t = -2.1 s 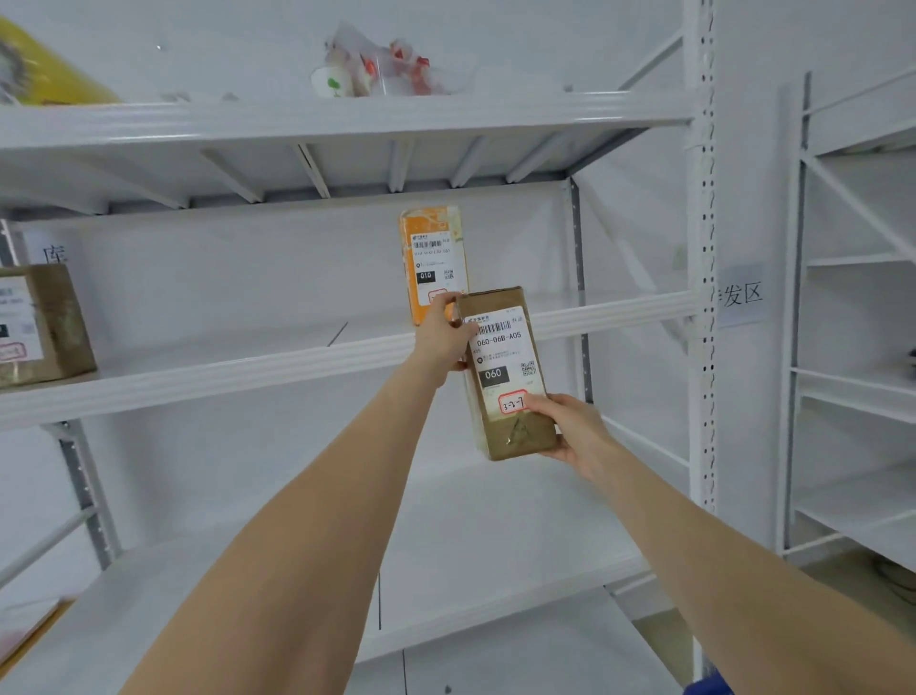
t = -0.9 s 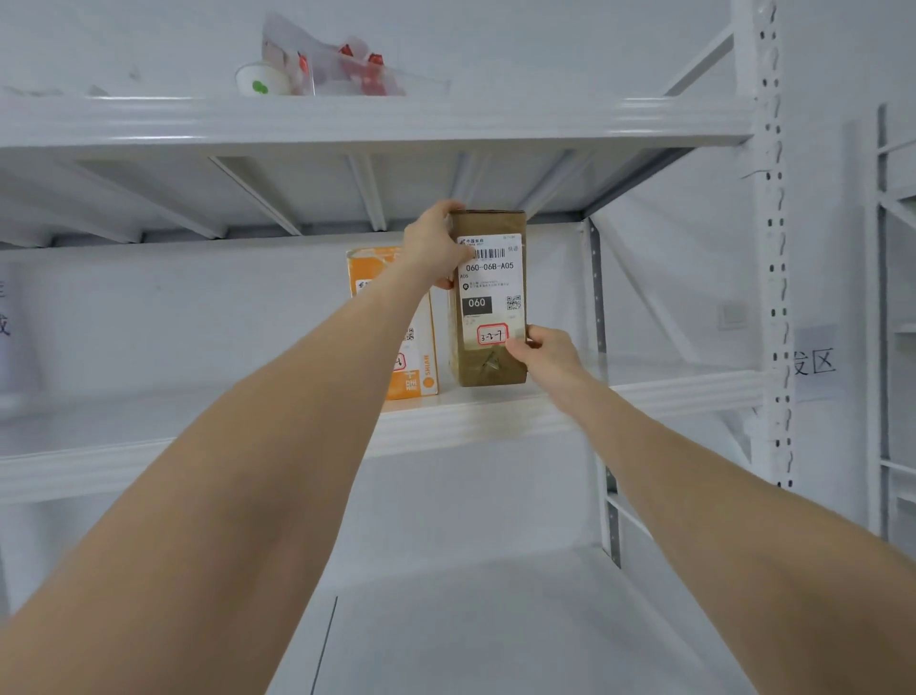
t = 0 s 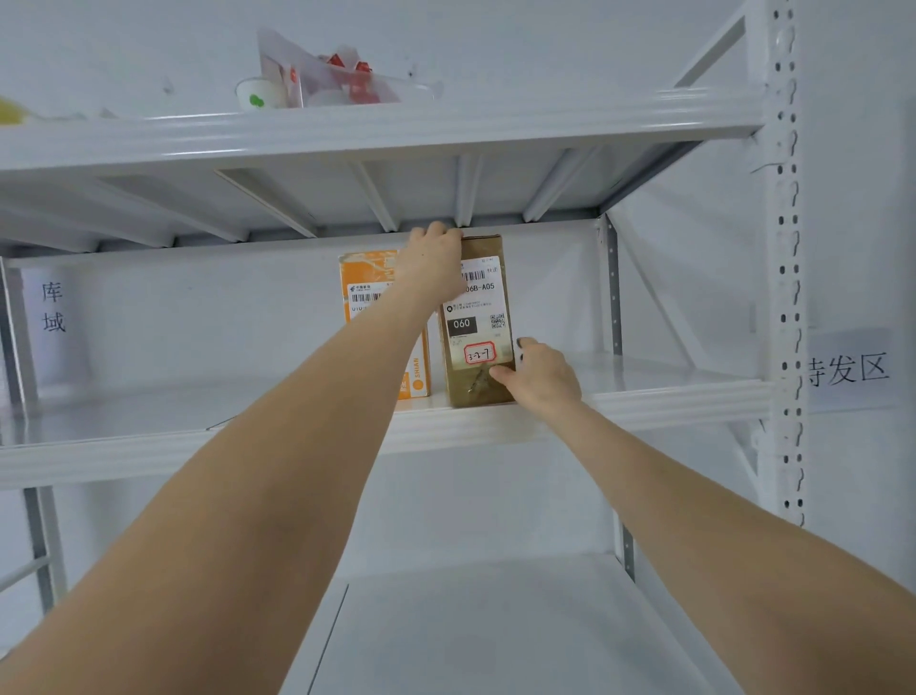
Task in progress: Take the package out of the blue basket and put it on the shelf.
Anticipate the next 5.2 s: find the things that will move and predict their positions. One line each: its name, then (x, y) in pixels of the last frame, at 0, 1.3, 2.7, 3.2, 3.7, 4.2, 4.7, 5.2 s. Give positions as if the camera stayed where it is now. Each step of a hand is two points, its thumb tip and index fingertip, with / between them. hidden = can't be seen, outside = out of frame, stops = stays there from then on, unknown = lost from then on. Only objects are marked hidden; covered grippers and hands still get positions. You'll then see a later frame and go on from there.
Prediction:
left hand: (456, 278)/(455, 228) (448, 288)/(459, 243) (630, 491)/(642, 436) outside outside outside outside outside
right hand: (493, 365)/(513, 346) (484, 358)/(471, 327) (691, 543)/(685, 487) outside unknown

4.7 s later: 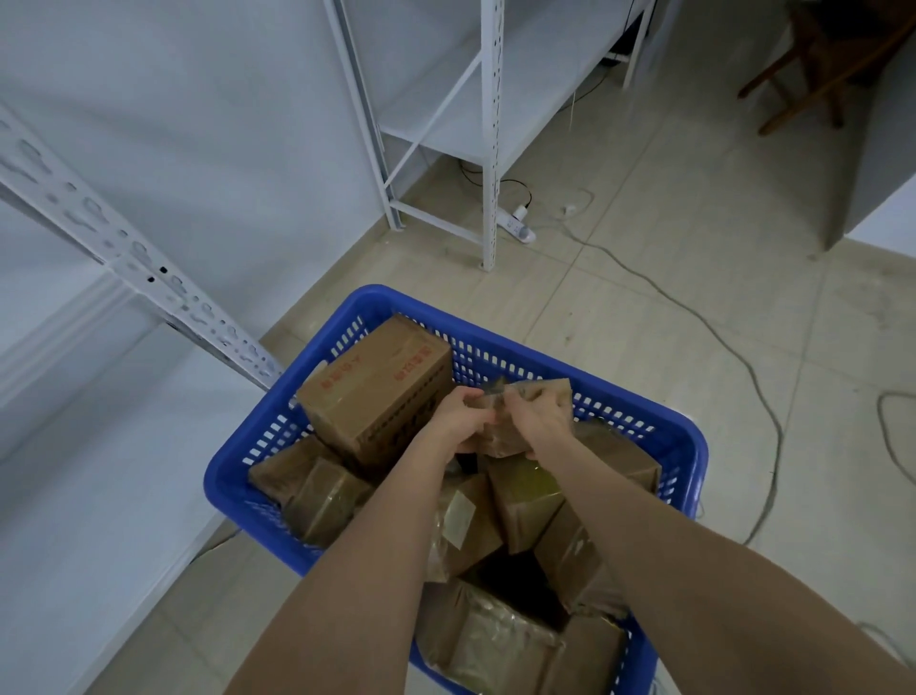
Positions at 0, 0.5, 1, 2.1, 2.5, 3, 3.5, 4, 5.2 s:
small brown box with 010 label: (522, 413) (473, 377) (123, 368) hidden hidden hidden hidden hidden hidden
left hand: (496, 413)/(484, 394) (430, 381)/(403, 398) (36, 531)/outside unknown
right hand: (503, 384)/(546, 392) (452, 383)/(525, 375) (249, 258)/(246, 370) unknown

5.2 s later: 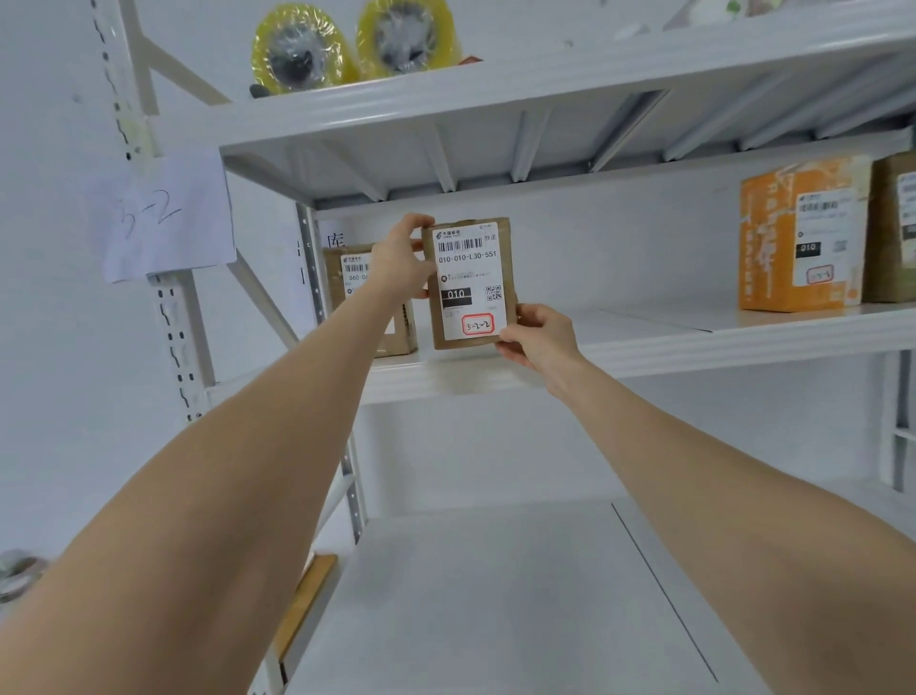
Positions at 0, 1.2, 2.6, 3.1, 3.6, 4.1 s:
small brown box with 010 label: (471, 282) (450, 304) (450, 306) (450, 305) (450, 306) hidden
left hand: (435, 266)/(431, 224) (422, 283)/(415, 247) (430, 276)/(447, 251) (438, 281)/(448, 250) (636, 336)/(658, 307) outside
right hand: (501, 337)/(504, 314) (476, 344)/(486, 335) (473, 335)/(467, 326) (465, 328)/(459, 320) (678, 383)/(683, 359) outside

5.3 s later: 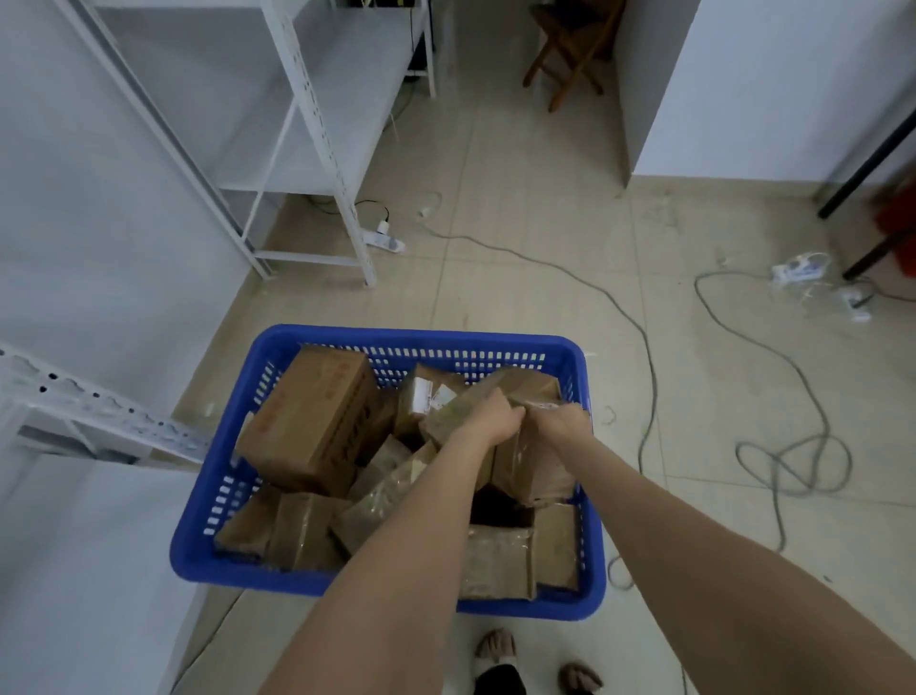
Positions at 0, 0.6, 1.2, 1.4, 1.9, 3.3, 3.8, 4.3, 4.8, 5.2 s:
small brown box with 060 label: (537, 459) (477, 442) outside hidden hidden hidden hidden hidden hidden hidden
left hand: (523, 407)/(512, 390) (456, 390)/(441, 392) outside outside unknown
right hand: (528, 404)/(554, 416) (492, 382)/(515, 374) outside/(87, 534) outside unknown

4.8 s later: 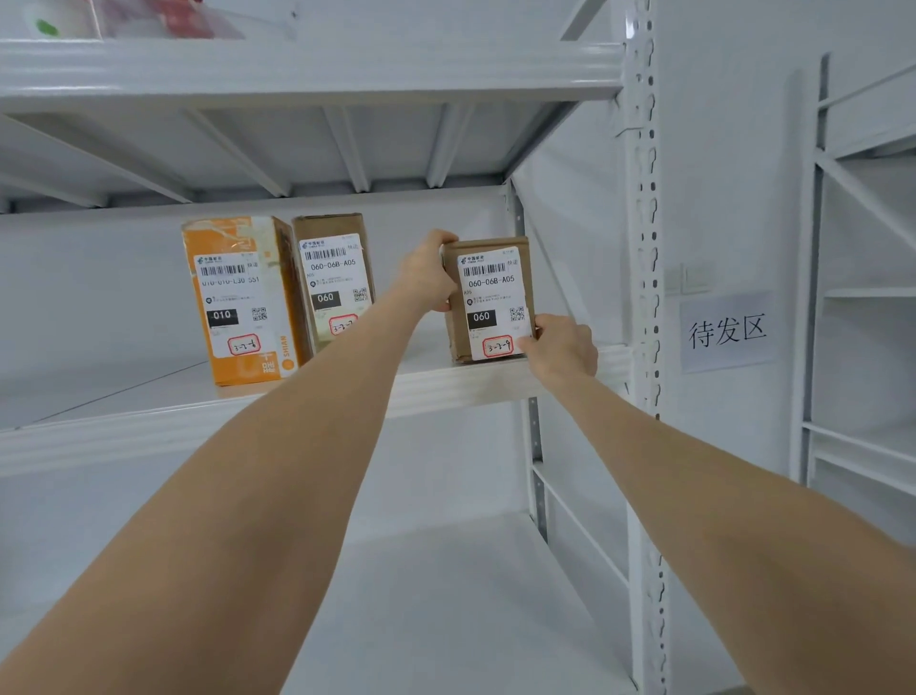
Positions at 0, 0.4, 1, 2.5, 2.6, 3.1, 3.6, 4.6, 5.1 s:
small brown box with 060 label: (490, 299) (488, 304) (487, 305) (482, 303) (476, 321) stops
left hand: (448, 290)/(455, 244) (461, 281)/(452, 234) (458, 257)/(479, 238) (471, 303)/(492, 268) (493, 330)/(509, 296) (701, 640)/(719, 599) outside outside outside
right hand: (530, 335)/(523, 333) (526, 333)/(543, 306) (504, 343)/(498, 303) (511, 364)/(515, 329) (529, 390)/(535, 352) outside/(771, 661) outside outside outside

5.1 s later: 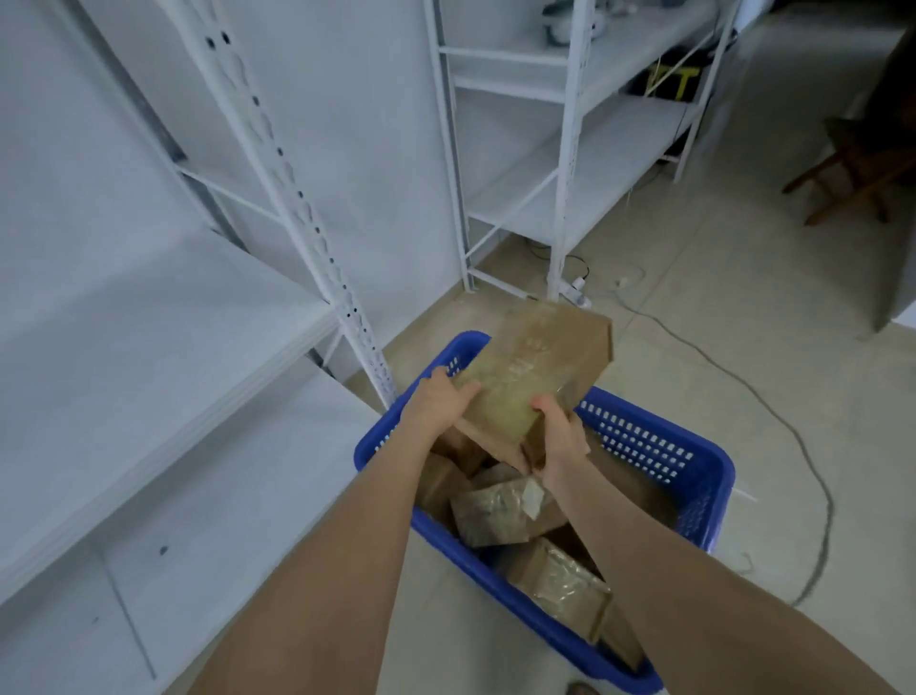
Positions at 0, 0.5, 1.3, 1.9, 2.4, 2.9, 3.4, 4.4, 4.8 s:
long taped brown box with 010 label: (537, 375) (201, 425) (153, 536) (126, 548) outside outside hidden hidden hidden
left hand: (478, 377)/(447, 370) (109, 303)/(177, 340) (129, 453)/(162, 462) (153, 500)/(154, 481) outside outside unknown
right hand: (527, 398)/(551, 406) (313, 469)/(327, 370) (272, 452)/(291, 419) (247, 515)/(271, 472) outside outside outside unknown

